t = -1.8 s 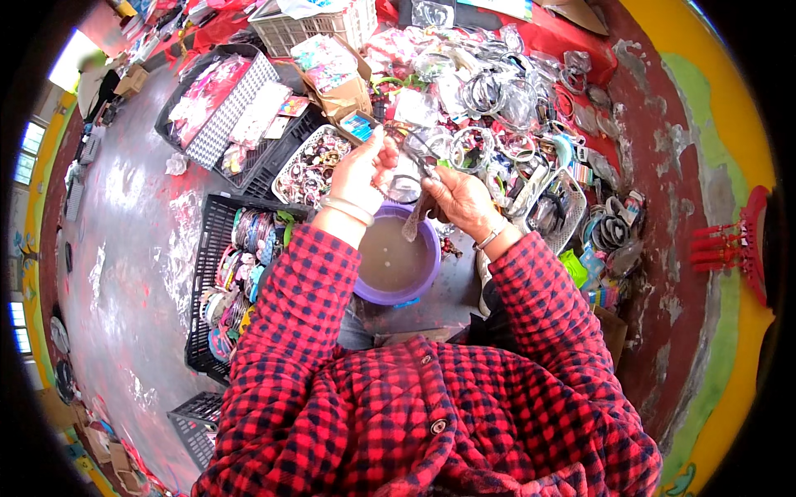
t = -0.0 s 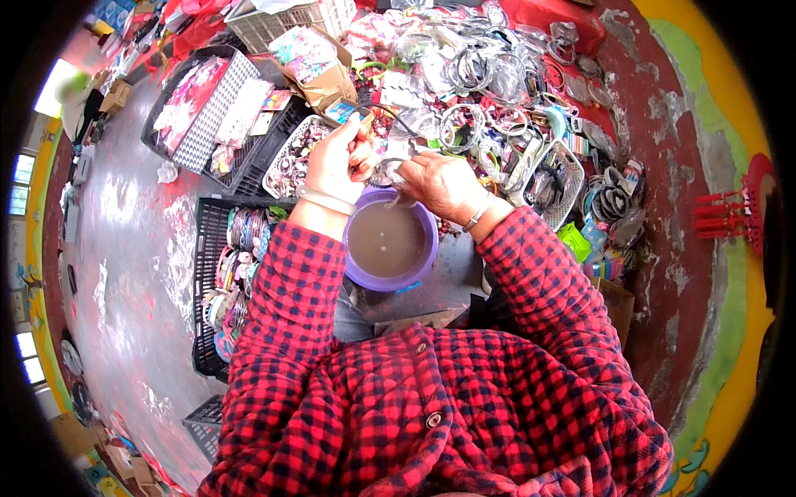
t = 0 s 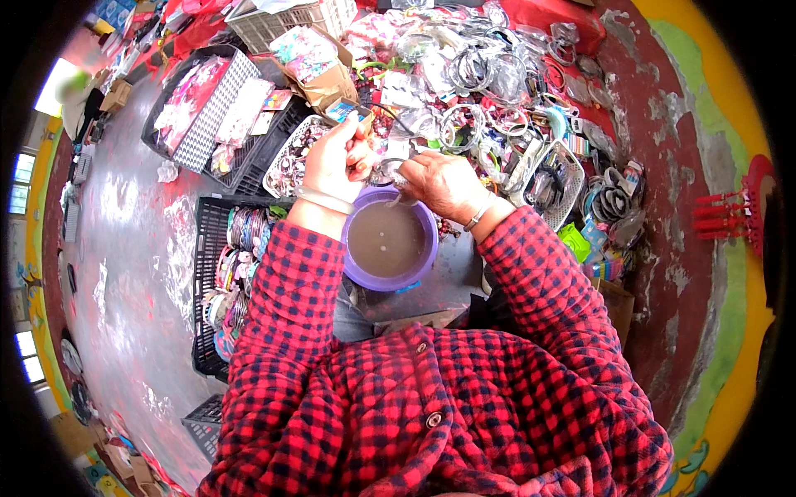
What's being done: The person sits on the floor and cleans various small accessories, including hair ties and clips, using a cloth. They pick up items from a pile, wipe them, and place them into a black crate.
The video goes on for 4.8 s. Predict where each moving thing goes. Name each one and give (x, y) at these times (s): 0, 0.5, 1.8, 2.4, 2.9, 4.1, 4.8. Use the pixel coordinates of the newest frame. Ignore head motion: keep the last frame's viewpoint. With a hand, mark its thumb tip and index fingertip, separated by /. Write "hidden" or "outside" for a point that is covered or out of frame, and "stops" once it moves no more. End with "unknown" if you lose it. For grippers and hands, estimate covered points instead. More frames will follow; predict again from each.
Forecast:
gray-brown cloth: (408, 194) (418, 200) (428, 162) (432, 182) (431, 187) (462, 183) (452, 189)
thin dark headband: (388, 117) (376, 117) (374, 151) hidden hidden hidden (196, 220)
left hand: (350, 114)/(359, 135) (337, 115)/(341, 138) (366, 124)/(381, 125) (403, 135)/(414, 138) (396, 132)/(409, 130) (304, 158)/(300, 161) (201, 240)/(195, 241)
right hand: (406, 187)/(413, 175) (424, 186)/(413, 171) (441, 136)/(434, 123) (418, 157)/(419, 156) (438, 145)/(433, 146) (465, 140)/(460, 139) (449, 149)/(446, 148)

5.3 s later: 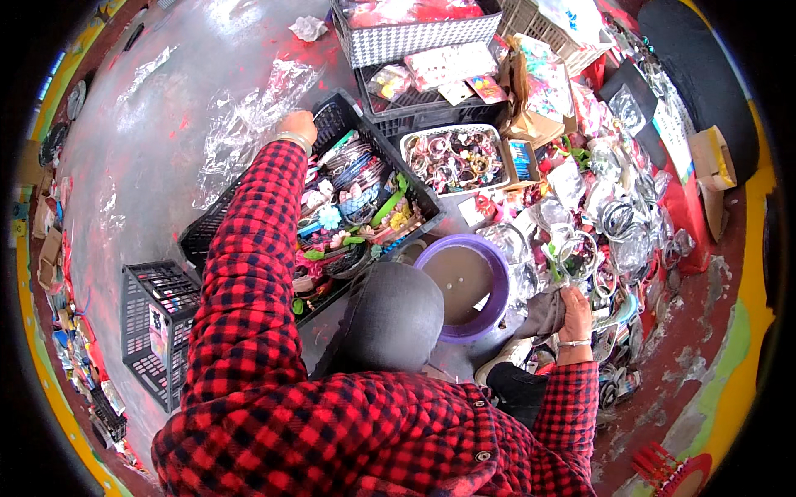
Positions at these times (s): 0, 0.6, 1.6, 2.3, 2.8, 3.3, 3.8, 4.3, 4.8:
gray-brown cloth: (542, 314) (538, 320) (538, 351) (537, 368) (576, 359) (523, 324) (504, 305) (540, 315) (540, 355)
yellow headband with orange flowers: hidden hidden (552, 317) (552, 317) (552, 317) (552, 317) (542, 302) (582, 315) (599, 318)
left hand: (313, 127)/(306, 124) (323, 144)/(322, 146) (341, 166)/(339, 165) (610, 322)/(617, 310) (573, 271)/(568, 272) (573, 313)/(568, 311) (562, 317)/(558, 314) (571, 303)/(564, 299) (605, 302)/(610, 297)
right hand: (565, 291)/(560, 288) (559, 295)/(555, 295) (541, 334)/(538, 336) (542, 357)/(540, 350) (596, 341)/(589, 341) (536, 322)/(538, 316) (519, 302)/(519, 301) (565, 300)/(560, 297) (571, 317)/(573, 304)

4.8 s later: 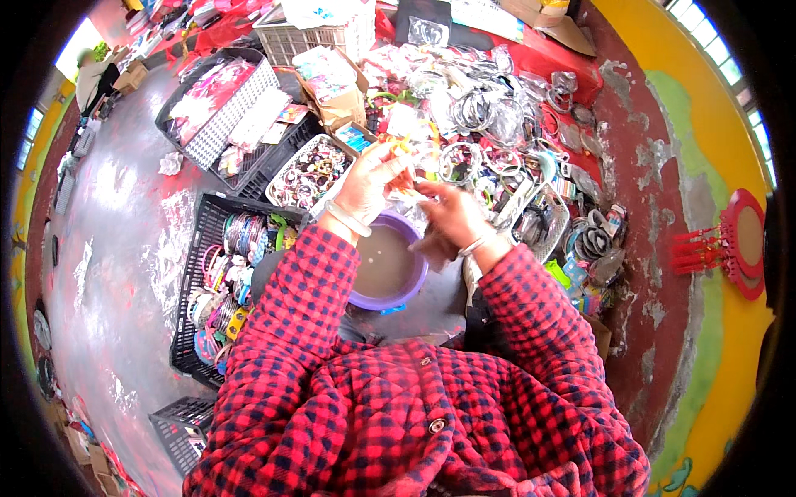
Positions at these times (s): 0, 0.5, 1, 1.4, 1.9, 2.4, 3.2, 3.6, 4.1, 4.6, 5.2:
gray-brown cloth: (435, 246) (454, 163) (451, 221) (468, 227) (453, 235) (467, 230) (451, 231) (463, 223) (467, 220) (455, 217) (453, 181)
yellow headband with orange flowers: (403, 171) (430, 169) (441, 200) (449, 189) (447, 181) (445, 172) (451, 186) (453, 193) (447, 175) (436, 134) (383, 170)
left hand: (401, 158)/(411, 153) (436, 190)/(438, 185) (437, 213)/(450, 201) (424, 206)/(440, 196) (436, 218)/(445, 216) (403, 199)/(419, 189) (438, 218)/(443, 220) (431, 210)/(441, 208) (411, 199)/(428, 192) (385, 171)/(404, 161) (370, 157)/(380, 156)
right hand: (426, 197)/(424, 189) (462, 156)/(464, 137) (449, 176)/(452, 186) (478, 157)/(462, 184) (434, 189)/(441, 196) (484, 156)/(467, 183) (440, 184)/(441, 191) (475, 160)/(460, 184) (481, 153)/(465, 176) (484, 159)/(469, 166) (472, 166)/(472, 160)

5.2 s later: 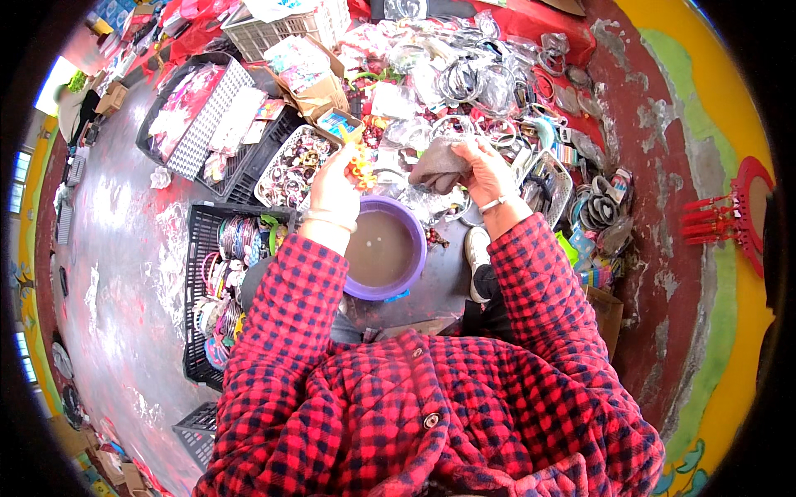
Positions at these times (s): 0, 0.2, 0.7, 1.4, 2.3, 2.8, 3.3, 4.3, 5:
gray-brown cloth: (438, 164) (442, 153) (392, 166) (434, 150) (420, 168) (420, 188) (418, 193) (407, 195) (441, 148)
yellow headband with orange flowers: (359, 162) (375, 159) (364, 159) (396, 165) (378, 158) (397, 167) (386, 161) (372, 125) (374, 149)
left hand: (346, 148)/(357, 145) (354, 148)/(362, 144) (377, 164)/(384, 153) (385, 157)/(391, 151) (364, 152)/(372, 146) (375, 154)/(382, 151) (350, 144)/(368, 141) (336, 131)/(356, 145) (398, 170)/(398, 152)
right hand: (458, 145)/(457, 138) (455, 145)/(456, 136) (398, 182)/(397, 163) (453, 140)/(449, 137) (417, 173)/(416, 162) (431, 155)/(427, 150) (411, 185)/(406, 176) (399, 196)/(400, 178) (446, 156)/(455, 123)

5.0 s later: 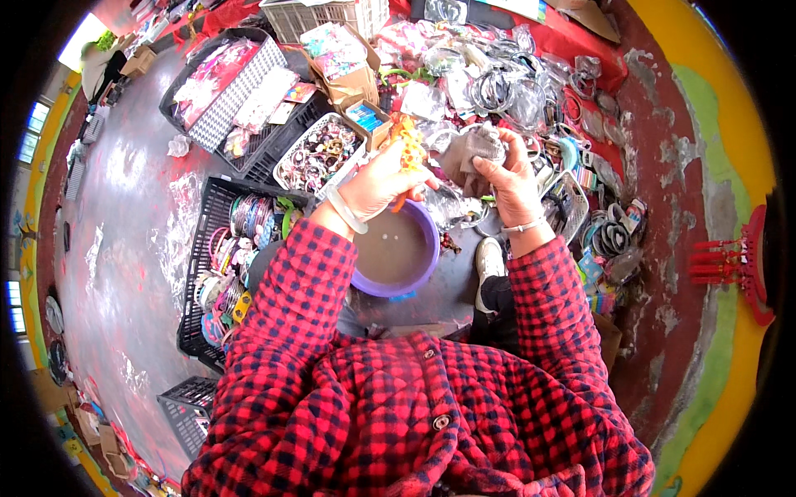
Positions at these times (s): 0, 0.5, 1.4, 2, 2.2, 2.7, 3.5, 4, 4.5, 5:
gray-brown cloth: (473, 155) (446, 173) (467, 173) (462, 175) (452, 157) (481, 154) (451, 156) (474, 162) (431, 176) (475, 156)
yellow headband with orange flowers: (407, 147) (414, 145) (412, 138) (420, 146) (430, 156) (430, 149) (424, 162) (437, 155) (423, 149) (430, 153)
left hand: (428, 170)/(430, 153) (438, 188)/(447, 175) (422, 164)/(429, 151) (427, 174)/(433, 161) (435, 180)/(441, 179) (432, 177)/(438, 179) (442, 187)/(442, 195) (441, 182)/(446, 186) (431, 189)/(442, 180) (431, 174)/(440, 170)
right hand: (477, 163)/(488, 132) (452, 176)/(445, 164) (465, 171)/(462, 153) (463, 173)/(461, 160) (459, 169)/(459, 148) (480, 159)/(485, 137) (455, 171)/(454, 153) (487, 149)/(483, 133) (437, 186)/(432, 174) (476, 168)/(472, 148)

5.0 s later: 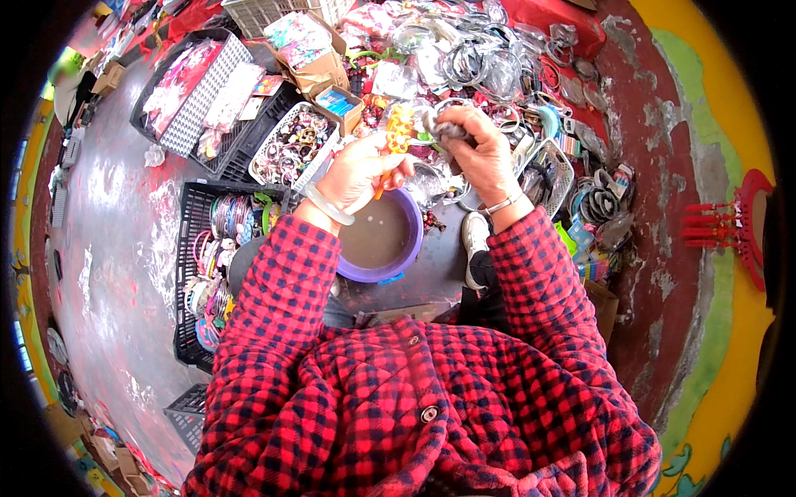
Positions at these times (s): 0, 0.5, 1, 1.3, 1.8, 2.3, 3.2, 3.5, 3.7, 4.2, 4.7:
gray-brown cloth: (446, 129) (439, 145) (448, 131) (391, 140) (374, 169) (396, 181) (413, 142) (457, 134) (437, 145) (428, 151) (483, 128)
yellow headband with orange flowers: (398, 130) (401, 124) (388, 120) (379, 111) (358, 122) (353, 114) (405, 138) (419, 146) (412, 158) (397, 160) (431, 150)
left hand: (400, 152)/(410, 147) (402, 156)/(414, 146) (395, 152)/(407, 137) (372, 116)/(405, 111) (351, 121)/(378, 118) (316, 110)/(338, 109) (411, 177)/(426, 167) (417, 178)/(425, 168) (417, 172)/(423, 170) (414, 206)/(424, 196) (388, 140)/(409, 145)
right hand: (448, 142)/(442, 121) (436, 145)/(433, 131) (449, 138)/(448, 126) (408, 162)/(397, 142) (396, 183)/(377, 172) (407, 188)/(394, 178) (425, 148)/(418, 130) (467, 117)/(468, 102) (435, 139)/(431, 118) (425, 145)/(433, 139) (500, 102)/(491, 93)

